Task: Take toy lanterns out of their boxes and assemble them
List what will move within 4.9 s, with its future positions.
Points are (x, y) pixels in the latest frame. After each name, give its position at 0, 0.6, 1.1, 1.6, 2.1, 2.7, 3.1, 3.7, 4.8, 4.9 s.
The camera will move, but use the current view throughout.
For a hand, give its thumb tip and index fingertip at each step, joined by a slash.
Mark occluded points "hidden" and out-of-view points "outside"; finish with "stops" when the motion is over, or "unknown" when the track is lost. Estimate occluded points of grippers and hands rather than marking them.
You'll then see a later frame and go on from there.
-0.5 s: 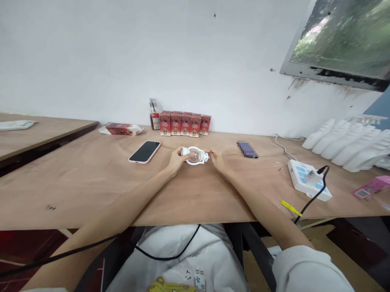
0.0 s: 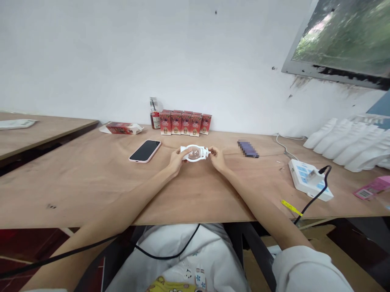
white toy lantern: (194, 153) (193, 150) (197, 153) (195, 153) (196, 155) (196, 155) (196, 155) (217, 148) stops
red lantern box: (121, 128) (121, 128) (121, 128) (121, 128) (121, 128) (119, 129) (140, 126) (178, 139) (189, 145) (189, 145)
left hand: (193, 149)/(190, 151) (190, 147)/(188, 148) (197, 157)/(189, 153) (196, 163)/(195, 153) (161, 143)/(164, 137) (142, 130)/(137, 131) (133, 126)/(143, 123) (172, 142)/(175, 142) (190, 160)/(191, 157) (192, 161)/(191, 155)
right hand: (208, 153)/(206, 153) (204, 153)/(204, 154) (215, 145)/(214, 146) (199, 163)/(198, 160) (189, 179)/(185, 178) (185, 182)/(185, 183) (189, 173)/(185, 169) (210, 149)/(221, 144) (199, 157)/(197, 146) (199, 157)/(197, 147)

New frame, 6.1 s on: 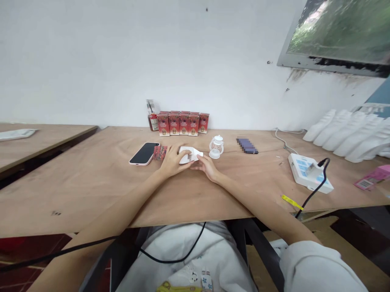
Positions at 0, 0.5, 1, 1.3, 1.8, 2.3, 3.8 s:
red lantern box: (175, 153) (176, 155) (176, 156) (176, 157) (178, 155) (178, 156) (195, 144)
left hand: (192, 161)/(190, 154) (192, 164)/(191, 157) (195, 170)/(193, 155) (195, 171)/(194, 154) (194, 168)/(196, 154) (187, 163)/(191, 153) (189, 163)/(187, 140)
right hand: (197, 153)/(193, 154) (195, 159)/(196, 155) (194, 160)/(198, 157) (194, 159)/(197, 158) (194, 159)/(197, 158) (193, 160)/(196, 159) (191, 167)/(191, 153)

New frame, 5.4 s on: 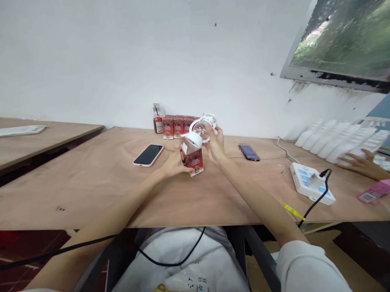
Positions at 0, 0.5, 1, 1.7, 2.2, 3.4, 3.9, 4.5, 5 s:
white toy lantern: (200, 131) (196, 141) (193, 137) hidden hidden hidden hidden hidden hidden
red lantern box: (193, 158) (195, 159) (195, 159) (196, 162) (196, 163) (213, 141) (210, 136) (206, 131) (207, 131)
group of red lantern boxes: (183, 126) (183, 126) (183, 126) (183, 126) (183, 126) (183, 126) (183, 126) (190, 106) (189, 110)
left hand: (195, 171)/(185, 138) (195, 169)/(184, 138) (194, 167)/(184, 137) (194, 172)/(194, 145) (194, 173)/(195, 147) (182, 154)/(178, 150) unknown
right hand: (207, 124)/(209, 123) (193, 147)/(197, 136) (191, 143)/(195, 132) (206, 139)/(202, 137) (198, 150)/(192, 142) (211, 140)/(218, 129) unknown

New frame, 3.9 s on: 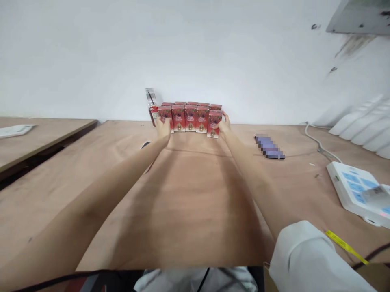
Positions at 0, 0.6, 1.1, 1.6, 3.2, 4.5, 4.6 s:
red lantern box: (219, 128) (214, 121) (215, 120) hidden (234, 134) stops
red lantern box: (163, 120) (165, 116) (166, 118) (171, 123) (187, 188) (195, 183) (194, 182)
group of red lantern boxes: (191, 117) (190, 113) (191, 114) (200, 122) (203, 129) stops

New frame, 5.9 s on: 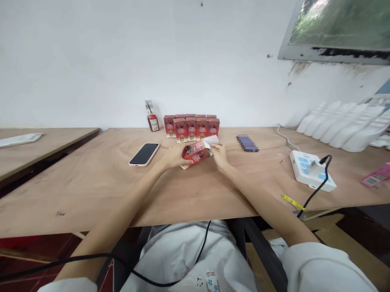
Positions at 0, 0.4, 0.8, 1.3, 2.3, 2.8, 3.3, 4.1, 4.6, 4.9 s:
red lantern box: (196, 152) (182, 141) (170, 146) (174, 146) (175, 147) (181, 150) (178, 148) (172, 143) (148, 143) (135, 143)
black and gold toy lantern: hidden (219, 137) (215, 150) (218, 145) (220, 149) stops
left hand: (194, 163)/(194, 145) (184, 157)/(176, 142) (165, 139)/(176, 143) (172, 142)/(179, 145) (178, 147)/(182, 148) (179, 147)/(186, 149) (179, 147)/(183, 148) (170, 145)/(169, 142) unknown
right hand: (208, 146)/(208, 146) (236, 129)/(232, 131) (220, 139)/(219, 140) (208, 150)/(211, 140) (195, 161)/(193, 162) (193, 168)/(189, 160) (192, 164)/(190, 158) (195, 163)/(188, 155) (200, 158)/(195, 152) (200, 158)/(196, 149)

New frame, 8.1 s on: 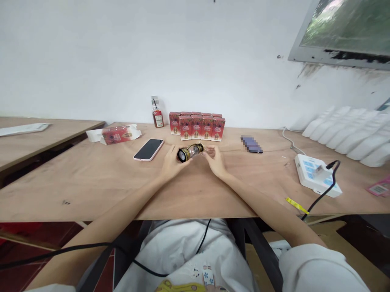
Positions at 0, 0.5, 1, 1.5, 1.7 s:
left hand: (191, 159)/(187, 148) (182, 146)/(178, 147) (189, 155)/(182, 148) stops
right hand: (204, 153)/(206, 149) (202, 152)/(203, 155) stops

